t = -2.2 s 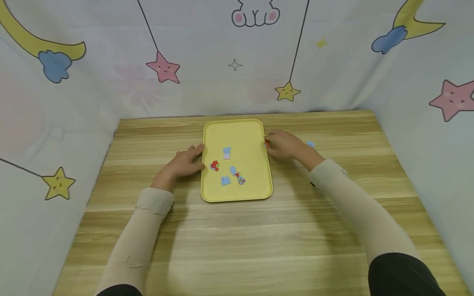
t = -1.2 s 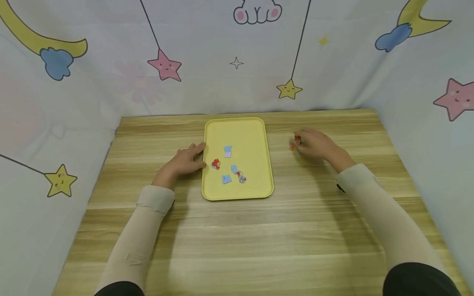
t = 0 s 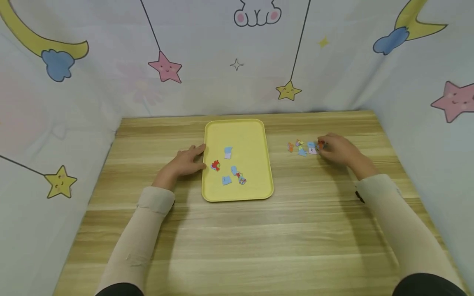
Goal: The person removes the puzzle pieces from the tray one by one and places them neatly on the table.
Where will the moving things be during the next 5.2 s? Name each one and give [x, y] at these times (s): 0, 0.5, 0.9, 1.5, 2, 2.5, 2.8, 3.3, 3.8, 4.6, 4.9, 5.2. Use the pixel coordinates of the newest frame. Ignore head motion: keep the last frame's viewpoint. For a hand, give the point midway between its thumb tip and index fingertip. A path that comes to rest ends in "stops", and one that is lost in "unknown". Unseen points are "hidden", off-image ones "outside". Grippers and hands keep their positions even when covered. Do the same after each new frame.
right hand: [313, 146] [314, 149] [311, 146] [292, 146] [275, 147] [264, 153] [257, 156] [249, 163] [242, 168] [232, 175] stops

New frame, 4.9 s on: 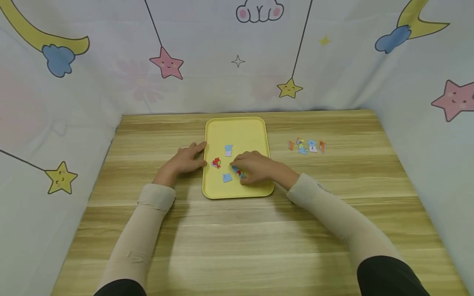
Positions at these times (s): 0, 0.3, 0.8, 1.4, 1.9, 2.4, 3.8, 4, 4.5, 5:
long blue and red puzzle piece: [239, 173] [239, 172] [240, 174] [243, 171] [247, 167] [254, 163] [288, 151] [294, 150] [303, 151] [296, 156]
right hand: [232, 172] [233, 174] [235, 174] [237, 169] [240, 166] [246, 163] [280, 151] [286, 150] [294, 151] [289, 157]

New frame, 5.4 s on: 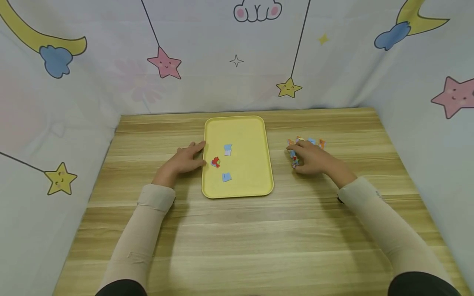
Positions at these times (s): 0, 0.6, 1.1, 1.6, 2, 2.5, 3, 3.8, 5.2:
right hand: [287, 157] [286, 158] [273, 156] [255, 158] [244, 163] [235, 167] [228, 171] [222, 176] [228, 173]

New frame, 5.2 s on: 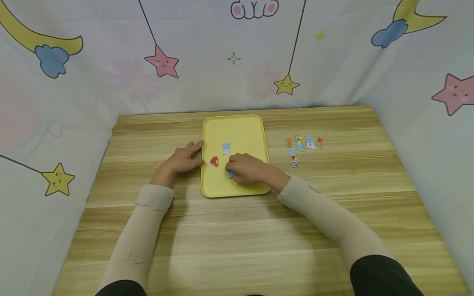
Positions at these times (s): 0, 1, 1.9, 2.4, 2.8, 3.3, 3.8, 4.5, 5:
light blue square puzzle piece: [230, 174] [242, 166] [266, 158] [278, 156] [289, 156] [299, 156] [303, 157] hidden hidden
right hand: [226, 172] [236, 166] [260, 157] [274, 156] [283, 156] [293, 157] [297, 157] [290, 153] [268, 150]

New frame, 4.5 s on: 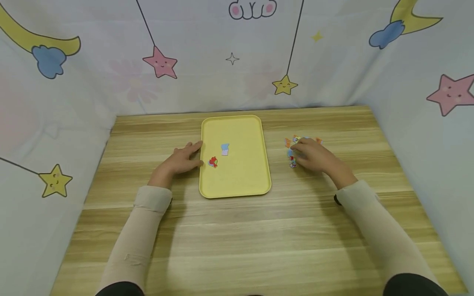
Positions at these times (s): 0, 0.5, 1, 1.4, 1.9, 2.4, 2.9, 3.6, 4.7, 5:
blue and white puzzle piece: [225, 150] [225, 150] [225, 150] [225, 150] [225, 150] [225, 150] [225, 150] [225, 150] [237, 149] [241, 149]
right hand: [288, 153] [266, 150] [254, 147] [244, 146] [234, 147] [228, 149] [224, 149] [223, 152] [234, 150] [237, 149]

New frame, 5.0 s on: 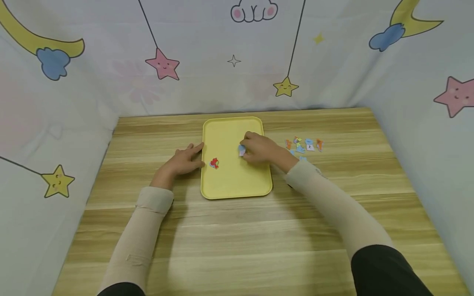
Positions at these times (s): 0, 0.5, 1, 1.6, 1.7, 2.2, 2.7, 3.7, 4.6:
blue and white puzzle piece: [242, 150] [249, 150] [257, 148] [271, 144] [274, 144] [286, 147] [294, 151] [313, 157] [313, 157]
right hand: [238, 150] [245, 149] [254, 147] [268, 143] [270, 143] [282, 146] [290, 150] [308, 156] [307, 157]

